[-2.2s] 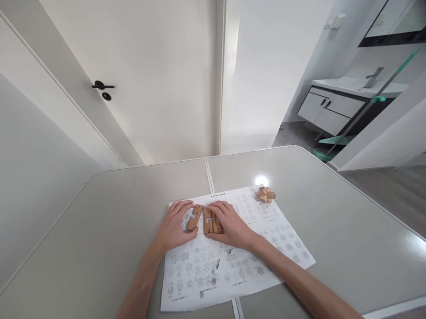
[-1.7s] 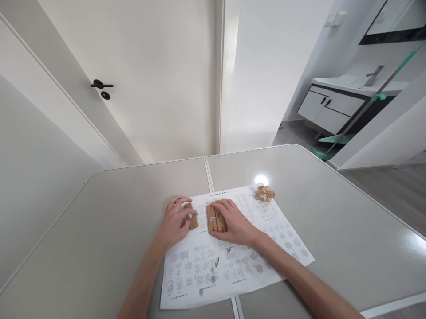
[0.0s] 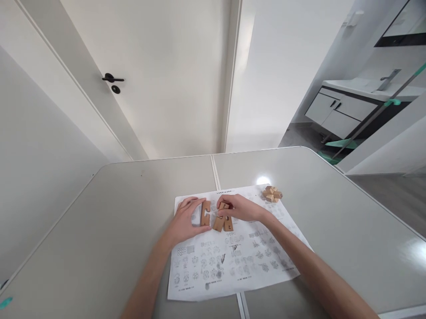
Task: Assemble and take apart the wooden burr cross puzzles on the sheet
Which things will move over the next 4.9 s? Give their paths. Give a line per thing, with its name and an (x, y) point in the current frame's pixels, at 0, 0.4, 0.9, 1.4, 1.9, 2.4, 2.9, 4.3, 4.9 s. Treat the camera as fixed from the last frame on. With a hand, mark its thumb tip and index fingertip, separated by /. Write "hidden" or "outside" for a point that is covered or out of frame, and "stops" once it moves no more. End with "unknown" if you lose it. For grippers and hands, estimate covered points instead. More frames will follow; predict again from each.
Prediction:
flat brown wooden piece with side notch: (220, 218) (214, 214) (213, 212) (217, 215) (215, 216) (222, 210) (223, 213) (231, 217) (232, 217)
flat brown wooden piece with closed slot: (228, 222) (228, 222) (227, 216) (233, 206) (235, 204) (236, 203) (233, 211) (227, 219) (227, 220)
left hand: (209, 227)/(206, 201) (209, 228)/(206, 200) (217, 220)/(209, 215) (215, 221)/(218, 219) (217, 217)/(215, 218) (218, 207)/(218, 217) (218, 209)/(215, 220) (223, 214)/(223, 224) (222, 214)/(224, 225)
right hand: (218, 212)/(219, 211) (210, 211)/(206, 203) (225, 234)/(221, 202) (232, 220)/(233, 193) (232, 219)/(234, 193) (235, 221)/(234, 192) (233, 235)/(228, 196) (227, 244)/(224, 202) (227, 244)/(224, 203)

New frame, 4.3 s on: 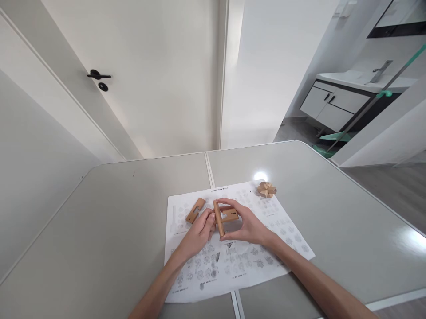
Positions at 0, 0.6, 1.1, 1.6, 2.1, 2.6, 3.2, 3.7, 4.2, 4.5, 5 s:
flat brown wooden piece with T-shaped notch: (196, 210) (196, 210) (193, 214) (191, 217) (229, 192) (235, 200) (221, 214) (209, 215) (208, 220) (207, 221) (204, 230)
flat brown wooden piece with side notch: (225, 215) (225, 216) (214, 205) (185, 192) (211, 207) (216, 224) (217, 232) (209, 232) (208, 235) (206, 235) (206, 243)
flat brown wooden piece with closed slot: (218, 219) (219, 219) (208, 209) (182, 196) (204, 210) (210, 216) (210, 220) (206, 226) (206, 228) stops
left hand: (216, 214)/(217, 223) (215, 214)/(218, 224) (204, 205)/(205, 215) (179, 196)/(181, 207) (200, 204)/(204, 211) (207, 208)/(209, 217) (210, 212)/(213, 218) (206, 211)/(207, 219) (208, 211)/(209, 221) (206, 209)/(210, 219) (207, 214)/(212, 220)
right hand: (220, 244)/(217, 201) (220, 244)/(217, 202) (220, 239)/(221, 194) (189, 225)/(193, 198) (234, 200)/(233, 179) (235, 196)/(229, 185) (224, 211)/(219, 212) (221, 214)/(215, 215) (219, 221)/(222, 222) (217, 223)/(221, 222) (215, 232)/(220, 229)

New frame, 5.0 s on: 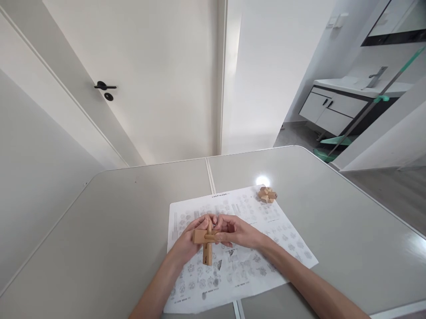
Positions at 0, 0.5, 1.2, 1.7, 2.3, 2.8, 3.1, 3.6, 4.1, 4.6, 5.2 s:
flat brown wooden piece with T-shaped notch: (206, 237) (204, 246) (212, 217) (244, 185) (254, 186) stops
flat brown wooden piece with side notch: (208, 250) (207, 254) (212, 219) (244, 185) (254, 186) stops
flat brown wooden piece with closed slot: (208, 237) (208, 240) (215, 215) (244, 185) (254, 186) stops
pale notched wooden burr block: (267, 195) (267, 195) (267, 195) (267, 195) (267, 195) (267, 195) (267, 195) (269, 191) (212, 215) (215, 225) (214, 219)
left hand: (208, 220)/(213, 226) (211, 223)/(214, 232) (194, 204)/(208, 204) (194, 204)/(200, 203) (196, 205)/(200, 204) (197, 206)/(191, 217) (194, 207)/(185, 221) (197, 208)/(189, 222) (213, 225)/(217, 210) (215, 241)/(222, 222) (219, 235)/(213, 216)
right hand: (217, 238)/(221, 235) (217, 245)/(221, 243) (222, 221)/(225, 230) (245, 189)/(246, 192) (251, 187)/(251, 191) (244, 198)/(242, 209) (263, 193)/(257, 200) (264, 196)/(259, 205) (213, 223)/(217, 234) (217, 237)/(217, 247) (217, 228)/(223, 228)

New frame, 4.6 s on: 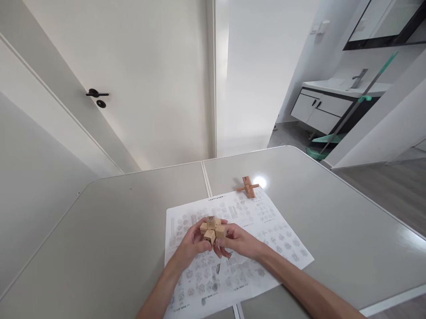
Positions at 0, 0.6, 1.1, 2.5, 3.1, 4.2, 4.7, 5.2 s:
pale notched wooden burr block: (212, 229) (211, 224) (211, 221) (183, 217) stops
pale notched wooden burr block: hidden hidden hidden (214, 218) (210, 226) (214, 239) (186, 230) (167, 225)
pale notched wooden burr block: hidden hidden hidden (223, 220) (218, 229) (226, 257) (204, 244) (199, 210)
left hand: (212, 245)/(219, 225) (217, 239)/(210, 221) (218, 238)/(209, 222) (202, 220)/(203, 221) (213, 227)/(209, 238) (221, 239)/(220, 253) unknown
right hand: (214, 241)/(215, 252) (215, 233)/(220, 232) (216, 233)/(218, 220) (222, 217)/(219, 218) (221, 224)/(216, 226) (236, 254)/(226, 256) (216, 246)/(207, 244) (194, 209)/(198, 210)

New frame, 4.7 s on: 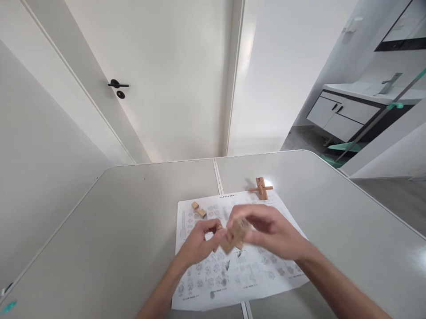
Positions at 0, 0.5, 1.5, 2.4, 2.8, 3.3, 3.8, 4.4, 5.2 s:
flat brown wooden piece with T-shaped notch: (262, 189) (262, 189) (262, 189) (262, 186) (249, 200) (231, 224) (232, 228) stops
flat brown wooden piece with side notch: (262, 189) (262, 189) (262, 189) (259, 189) (246, 199) (227, 221) (230, 222) (230, 224) (233, 226)
flat brown wooden piece with closed slot: (262, 189) (262, 189) (262, 189) (262, 186) (249, 200) (228, 216) (231, 220) (231, 222) (230, 227)
pale notched wooden burr block: (199, 209) (199, 209) (194, 212) (187, 211) stops
pale notched wooden burr block: (200, 222) (180, 215) (187, 216) (181, 214) stops
pale notched wooden burr block: (234, 235) (211, 204) (199, 211) (195, 209) stops
right hand: (240, 239)/(229, 236) (205, 203)/(209, 204) (243, 211)/(238, 213) (259, 195)/(259, 190) (261, 199)/(255, 198) (239, 222)/(235, 222) (241, 223)/(236, 225) (240, 224)/(235, 225) (241, 222)/(248, 233)

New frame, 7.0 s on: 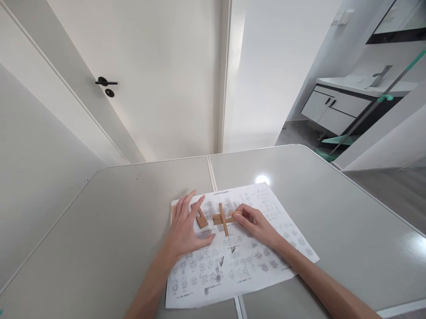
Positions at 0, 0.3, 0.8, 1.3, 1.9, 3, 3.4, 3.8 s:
flat brown wooden piece with side notch: (223, 219) (218, 227) (230, 211) (209, 207) (211, 215) (204, 213) stops
flat brown wooden piece with closed slot: (224, 220) (220, 228) (209, 223) (200, 212) (204, 217) (212, 210) stops
left hand: (210, 231)/(207, 198) (222, 242)/(221, 208) (210, 237)/(207, 207) (203, 223)/(195, 199) (214, 229)/(203, 199) (176, 215)/(171, 207) (179, 221)/(172, 211) (177, 218)/(172, 211)
right hand: (235, 214)/(239, 222) (232, 219)/(236, 228) (242, 206)/(248, 217) (216, 208)/(216, 209) (211, 210)/(214, 220) (271, 248)/(277, 265) (276, 265)/(275, 274) (276, 262)/(273, 269)

